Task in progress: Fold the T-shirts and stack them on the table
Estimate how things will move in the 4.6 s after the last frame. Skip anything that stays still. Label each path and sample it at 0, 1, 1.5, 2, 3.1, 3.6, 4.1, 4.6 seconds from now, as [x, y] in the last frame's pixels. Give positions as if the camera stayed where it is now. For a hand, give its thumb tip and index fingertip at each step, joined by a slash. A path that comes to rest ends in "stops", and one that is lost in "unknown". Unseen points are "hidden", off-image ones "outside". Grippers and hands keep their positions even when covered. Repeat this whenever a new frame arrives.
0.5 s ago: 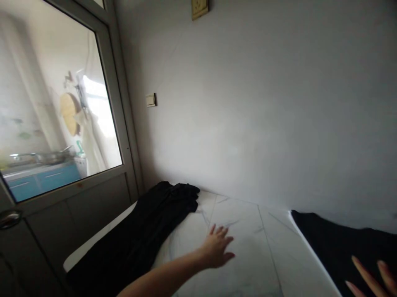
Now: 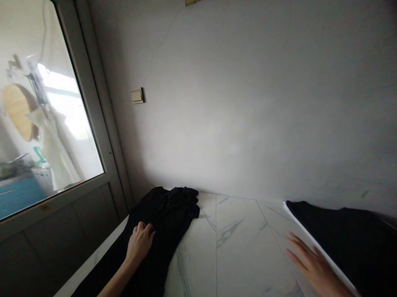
black T-shirt with white neck label: [146, 247] [195, 267] outside outside [271, 293] [271, 291] [347, 284] [341, 273]
left hand: [152, 232]/[152, 230] outside [219, 240]/[218, 231] [185, 226]/[182, 223] [212, 223]/[211, 221] [216, 222]/[213, 222] [228, 210]/[220, 200] [275, 230]/[268, 230]
right hand: [291, 254]/[283, 248] [224, 256]/[217, 249] [281, 288]/[267, 272] outside [309, 250]/[307, 243] [306, 250]/[303, 248] [345, 229]/[333, 224] [318, 242]/[309, 236]

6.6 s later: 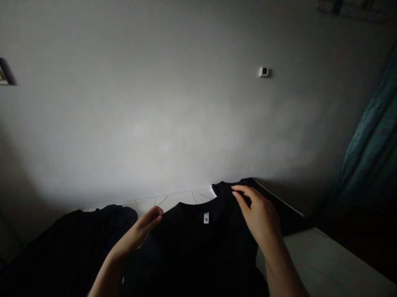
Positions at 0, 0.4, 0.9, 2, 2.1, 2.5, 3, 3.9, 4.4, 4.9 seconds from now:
black T-shirt with white neck label: [198, 264] [193, 275] [186, 269] [168, 210] [166, 210] [169, 180] [174, 181] [171, 173] [202, 203] [190, 210]
left hand: [163, 218]/[164, 220] [180, 236]/[179, 239] [170, 232]/[175, 229] [103, 59]/[94, 70] [106, 66]/[96, 72] [95, 68]/[99, 76] [79, 41]/[80, 59] outside [44, 4]/[52, 41] unknown
right hand: [233, 191]/[230, 189] [181, 263]/[183, 234] [195, 230]/[196, 239] [226, 95]/[226, 101] [225, 93]/[227, 98] [238, 86]/[230, 86] [235, 83]/[239, 88] unknown

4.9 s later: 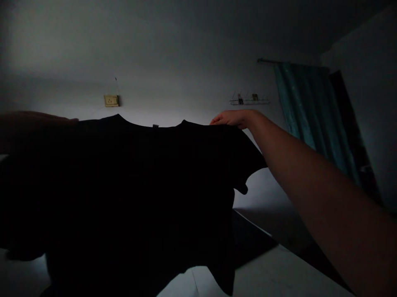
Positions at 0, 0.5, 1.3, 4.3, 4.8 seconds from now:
black T-shirt with white neck label: [169, 237] [167, 247] [173, 279] outside outside

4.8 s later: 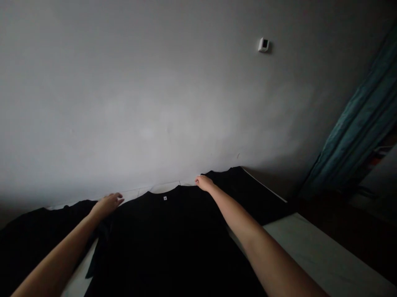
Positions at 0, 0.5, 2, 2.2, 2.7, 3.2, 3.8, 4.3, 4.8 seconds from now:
black T-shirt with white neck label: [167, 252] [168, 244] [169, 235] [170, 235] [171, 262] [171, 262] [171, 262] [168, 262] [173, 249]
left hand: [126, 197]/[126, 198] [143, 192]/[141, 193] [158, 189]/[156, 189] [155, 187]/[157, 188] [144, 218]/[151, 207] [139, 257]/[149, 239] [107, 259]/[121, 245] [104, 219]/[98, 218] [80, 216]/[81, 214]
right hand: [196, 184]/[194, 184] [183, 183]/[184, 185] [175, 185]/[173, 185] [177, 181]/[175, 183] [184, 204]/[184, 194] [176, 294]/[163, 270] outside [161, 209]/[161, 200] [122, 210]/[126, 200]

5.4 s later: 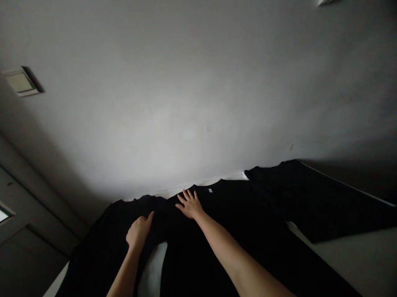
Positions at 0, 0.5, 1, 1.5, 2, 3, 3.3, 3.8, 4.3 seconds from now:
black T-shirt with white neck label: [223, 249] [226, 246] [226, 246] [225, 248] [225, 249] [224, 253] [223, 254] [222, 242] [224, 229]
left hand: [152, 212]/[147, 221] [153, 216]/[151, 220] [146, 221]/[146, 212] [147, 223]/[153, 208] [141, 220]/[147, 217] [151, 213]/[152, 217] [149, 225]/[144, 224] [196, 205]/[193, 200] [189, 185]/[188, 186]
right hand: [175, 204]/[177, 195] [180, 203]/[178, 196] [181, 203]/[182, 194] [182, 203]/[182, 196] [177, 205]/[178, 196] [177, 203]/[176, 196] [176, 204]/[177, 195] [230, 187]/[229, 183] [228, 175]/[226, 176]

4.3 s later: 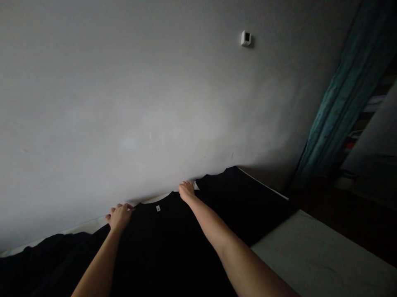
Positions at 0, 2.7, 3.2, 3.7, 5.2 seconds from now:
black T-shirt with white neck label: [171, 260] outside outside outside outside
right hand: [180, 189]/[178, 190] outside [233, 227]/[229, 224] [235, 253]/[239, 245] [224, 269]/[216, 240]

